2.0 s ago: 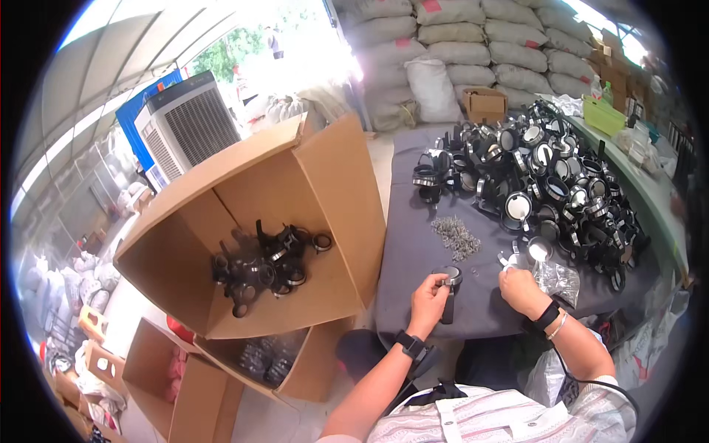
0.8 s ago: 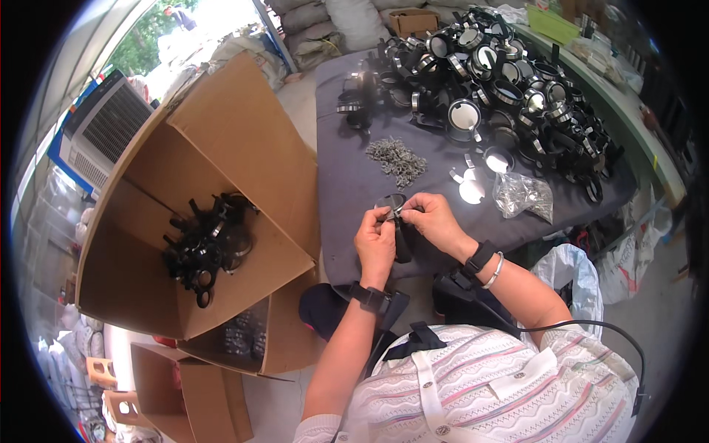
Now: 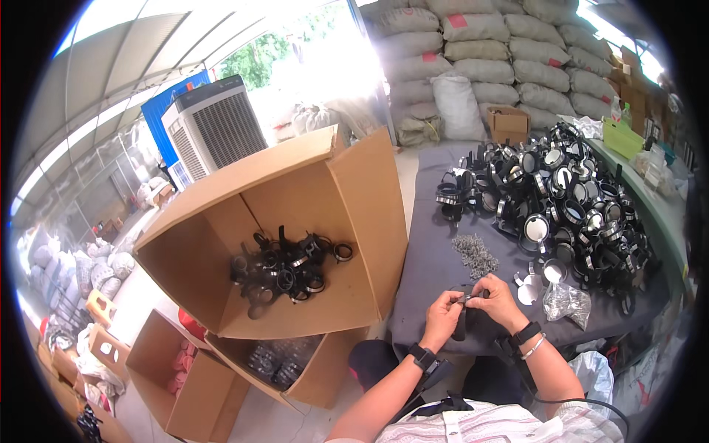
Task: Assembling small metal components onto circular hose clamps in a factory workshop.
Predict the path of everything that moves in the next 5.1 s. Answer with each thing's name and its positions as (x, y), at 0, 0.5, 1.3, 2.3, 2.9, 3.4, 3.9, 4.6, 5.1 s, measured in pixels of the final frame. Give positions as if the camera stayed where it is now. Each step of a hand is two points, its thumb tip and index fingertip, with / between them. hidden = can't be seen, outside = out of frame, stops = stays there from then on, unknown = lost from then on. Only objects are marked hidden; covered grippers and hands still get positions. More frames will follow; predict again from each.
metal ring clamp with black handle: (465, 297) (466, 300) (467, 302) (465, 305) (471, 307) (575, 141) hidden hidden hidden
left hand: (458, 302)/(462, 297) (458, 303)/(464, 295) (455, 306)/(454, 304) (458, 314)/(452, 308) (453, 310)/(450, 303) (440, 307)/(440, 302) (407, 299)/(411, 297) (271, 291)/(263, 290) (251, 265)/(240, 270)
right hand: (469, 303)/(477, 296) (467, 306)/(478, 295) (496, 306)/(496, 299) (462, 309)/(462, 297) (485, 295)/(484, 295) (581, 143)/(580, 143) (476, 307)/(478, 301) (476, 322)/(478, 317) (472, 329)/(473, 321)

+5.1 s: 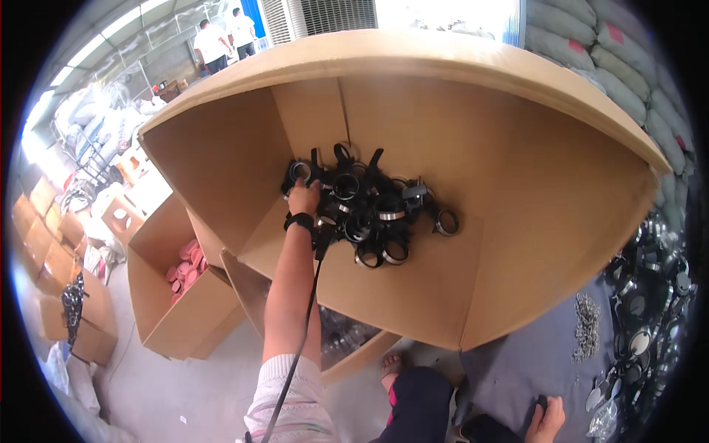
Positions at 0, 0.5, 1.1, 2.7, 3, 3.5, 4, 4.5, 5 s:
metal ring clamp with black handle: hidden hidden hidden hidden hidden hidden hidden (533, 322) (569, 376)
heap of black-handled ring clamps: (360, 208) (391, 220) (429, 234) (428, 237) stops
left hand: (318, 181)/(301, 180) (325, 183)/(310, 182) (418, 189)/(404, 179) (438, 187)/(433, 186) (367, 173)/(365, 167) (330, 226)/(330, 223) (410, 179)/(408, 178) (525, 324)/(540, 305) (541, 404)/(553, 376)
right hand: (540, 407)/(546, 400) (537, 417)/(547, 408) (547, 406)/(555, 395) (549, 403)/(554, 397) (548, 403)/(554, 396) (546, 399)/(553, 385) (544, 400)/(549, 394) (551, 406)/(554, 397) (553, 414)/(547, 410)

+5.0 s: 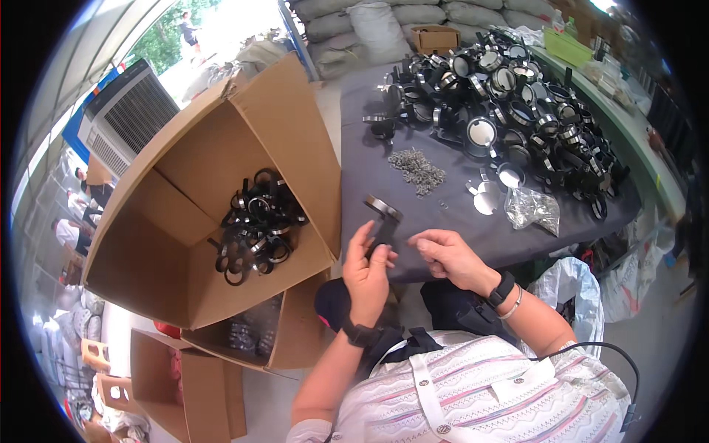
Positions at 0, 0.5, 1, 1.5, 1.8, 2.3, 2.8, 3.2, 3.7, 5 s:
metal ring clamp with black handle: (383, 212) (399, 228) (397, 225) (397, 226) (397, 225) (396, 225) (396, 225) (402, 222) stops
round shiny metal lid with tab: (489, 192) (489, 192) (444, 203) (391, 216) (393, 216) (390, 218) (394, 218) (401, 217) stops
left hand: (384, 246)/(369, 222) (410, 242)/(400, 222) (410, 241)/(393, 218) (410, 246)/(381, 215) (412, 246)/(390, 216) (412, 244)/(397, 217) (397, 237)/(398, 226) (398, 231)/(401, 223) (405, 230)/(408, 221) (405, 230)/(409, 222)
right hand: (421, 245)/(416, 247) (415, 246)/(417, 244) (472, 188)/(474, 189) (415, 221)/(409, 213) (415, 229)/(407, 220) (414, 233)/(406, 225) (418, 225)/(414, 219) (449, 204)/(446, 203) (460, 211)/(460, 207) (421, 229)/(421, 225)

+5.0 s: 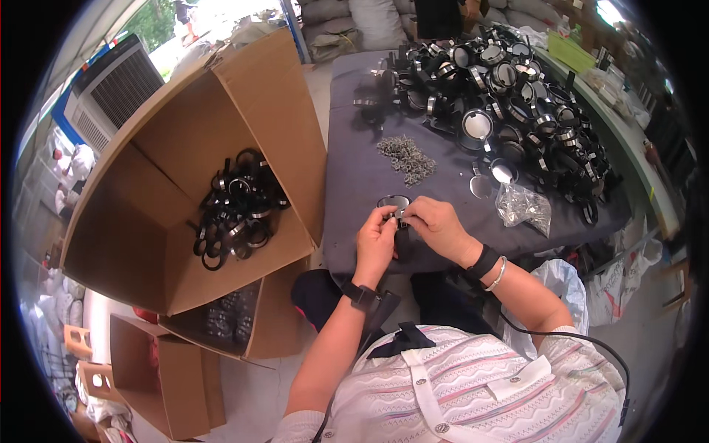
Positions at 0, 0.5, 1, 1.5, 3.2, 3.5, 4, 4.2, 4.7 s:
metal ring clamp with black handle: (394, 209) (395, 208) (394, 213) (394, 212) (401, 211) (412, 206) (409, 203) (406, 206) (401, 216)
right hand: (410, 219)/(410, 214) (403, 219)/(407, 216) (501, 206)/(503, 205) (503, 208)/(504, 207) (391, 213)/(396, 204) (412, 209)/(420, 196) (413, 215)/(418, 199) (429, 214)/(427, 200) (448, 234)/(434, 220)

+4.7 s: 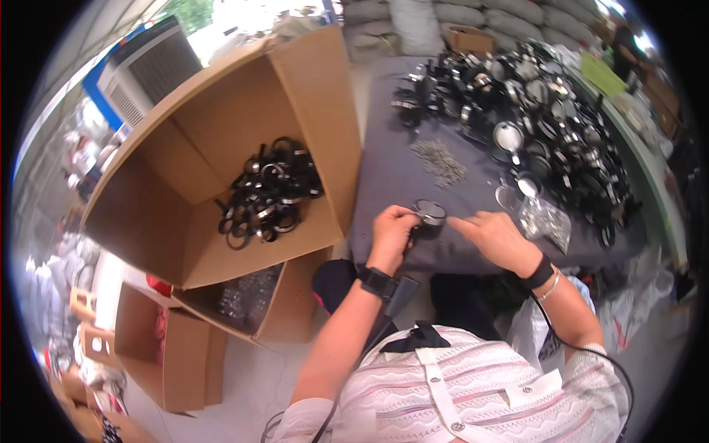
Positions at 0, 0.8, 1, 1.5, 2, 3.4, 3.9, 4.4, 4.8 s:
metal ring clamp with black handle: (429, 216) (425, 224) (424, 224) (435, 221) (568, 81) hidden hidden hidden hidden
metal ring clamp with black handle: hidden hidden hidden hidden hidden (310, 202) (441, 211) stops
round shiny metal lid with tab: (430, 209) (433, 214) (434, 215) (436, 218) (569, 79) hidden hidden hidden hidden
round shiny metal lid with tab: (506, 196) (506, 196) (506, 196) (506, 196) (506, 196) (506, 196) (506, 196) (484, 197) (464, 198)
left hand: (417, 217)/(416, 216) (421, 229)/(417, 227) (423, 229)/(414, 224) (418, 226)/(415, 220) (348, 205)/(341, 187) (283, 192)/(302, 198) (441, 230)/(428, 201) (447, 235)/(437, 204) (443, 229)/(432, 201)
right hand: (471, 238)/(460, 223) (431, 229)/(435, 217) (426, 226)/(429, 215) (435, 210)/(436, 210) (568, 81)/(568, 85) (439, 232)/(435, 226) (438, 246)/(439, 249) (501, 182)/(502, 182) (505, 177)/(507, 180)

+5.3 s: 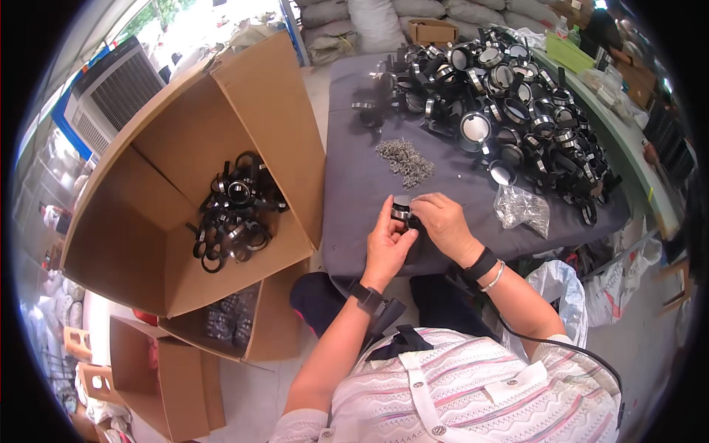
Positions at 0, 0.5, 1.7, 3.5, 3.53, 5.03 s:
left hand: (414, 232)/(389, 198) (411, 230)/(407, 209) (400, 220)/(403, 212) (400, 219)/(404, 210) (400, 219)/(404, 209) (406, 223)/(405, 212)
right hand: (420, 212)/(418, 206) (417, 222)/(414, 215) (506, 208)/(506, 206) (413, 181)/(416, 174) (414, 181)/(416, 174) (414, 218)/(416, 216)

